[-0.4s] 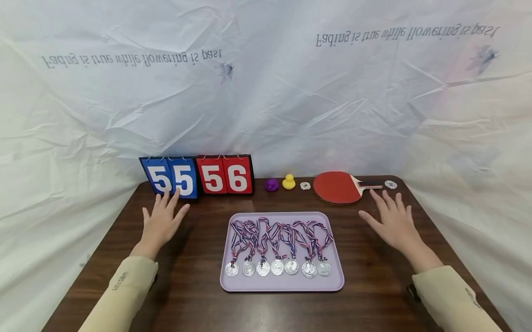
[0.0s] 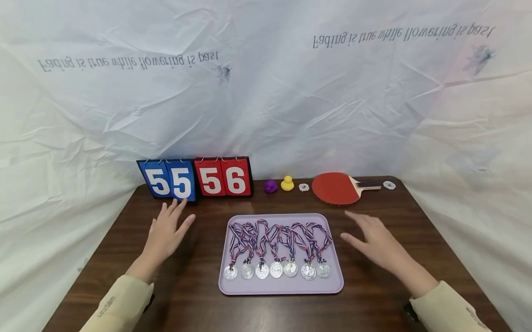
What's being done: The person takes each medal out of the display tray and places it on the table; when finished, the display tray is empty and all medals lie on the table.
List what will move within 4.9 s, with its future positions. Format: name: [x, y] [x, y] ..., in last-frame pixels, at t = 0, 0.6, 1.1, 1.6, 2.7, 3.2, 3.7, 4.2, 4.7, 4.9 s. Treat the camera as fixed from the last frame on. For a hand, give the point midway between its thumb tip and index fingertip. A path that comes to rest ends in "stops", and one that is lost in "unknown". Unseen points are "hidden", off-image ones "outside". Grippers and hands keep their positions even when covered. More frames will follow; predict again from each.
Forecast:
silver medal with striped ribbon: [323, 269] [323, 269] [323, 269] [323, 269] [323, 270] [322, 269] [324, 267] [326, 258] [340, 234] [345, 225]
left hand: [189, 209] [211, 237] [219, 257] [222, 263] stops
right hand: [348, 226] [328, 259] [329, 265] [328, 268] [327, 272] [327, 273] [327, 270] [329, 254] [344, 230] [350, 221]

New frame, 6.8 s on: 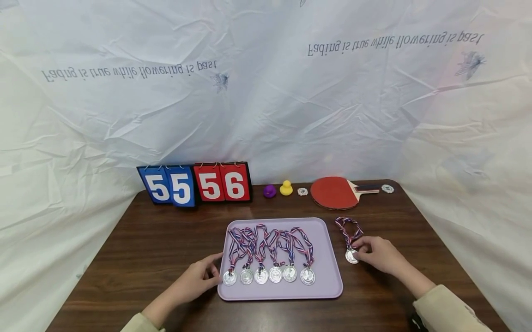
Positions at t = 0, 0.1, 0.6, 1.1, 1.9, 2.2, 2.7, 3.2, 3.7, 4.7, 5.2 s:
silver medal with striped ribbon: [308, 276] [308, 276] [308, 276] [308, 276] [308, 275] [308, 274] [308, 273] [311, 276] [312, 267] [338, 238] [366, 229]
right hand: [357, 253] [357, 254] [351, 246] [322, 266] [315, 280] [313, 278] [314, 278] [316, 275] [316, 266] [345, 239] [374, 228]

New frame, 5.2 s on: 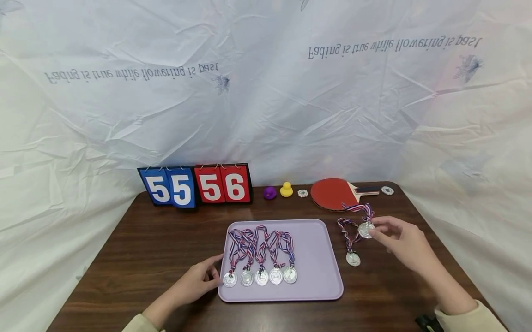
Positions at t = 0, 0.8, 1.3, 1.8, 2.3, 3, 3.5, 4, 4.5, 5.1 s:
silver medal with striped ribbon: [366, 230] [382, 234] [381, 251] [379, 257] stops
right hand: [375, 229] [390, 233] [386, 252] [386, 259] [389, 255] [358, 254] [321, 262] [304, 273] [299, 277] [298, 279]

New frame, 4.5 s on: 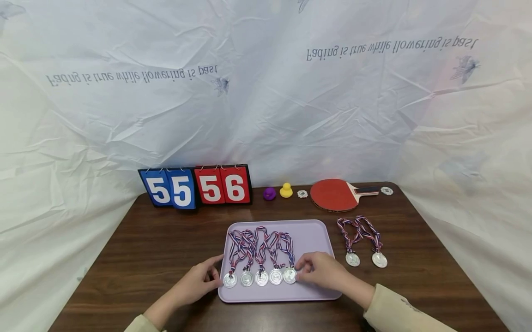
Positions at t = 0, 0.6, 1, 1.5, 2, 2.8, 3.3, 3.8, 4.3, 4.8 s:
silver medal with striped ribbon: [290, 275] [289, 274] [292, 273] [295, 264] [302, 255] [339, 240] [375, 235] [396, 234] [403, 239] [402, 245]
right hand: [299, 277] [297, 279] [299, 275] [302, 265] [308, 257] [346, 244] [384, 237] [406, 236] [412, 241] [410, 248]

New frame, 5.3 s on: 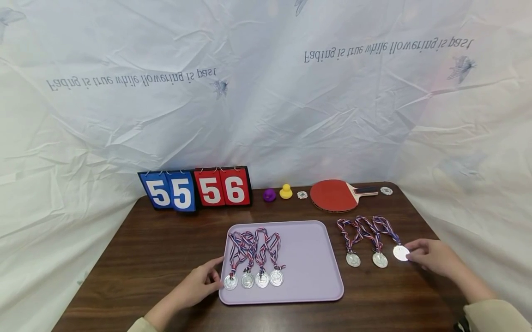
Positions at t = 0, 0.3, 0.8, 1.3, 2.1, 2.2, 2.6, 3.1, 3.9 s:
right hand: [411, 255] [412, 256] [402, 246] [362, 253] [293, 269] [288, 271] [282, 274] [281, 277] [282, 280]

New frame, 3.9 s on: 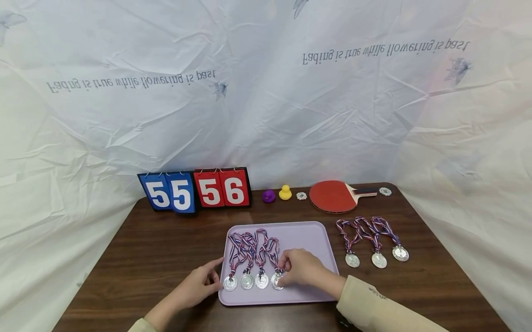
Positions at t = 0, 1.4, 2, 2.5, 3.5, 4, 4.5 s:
silver medal with striped ribbon: [278, 280] [296, 257] [326, 246] [360, 233] [410, 237] [414, 241] [414, 247]
right hand: [282, 280] [300, 256] [334, 247] [369, 236] [418, 235] [422, 239] [421, 245]

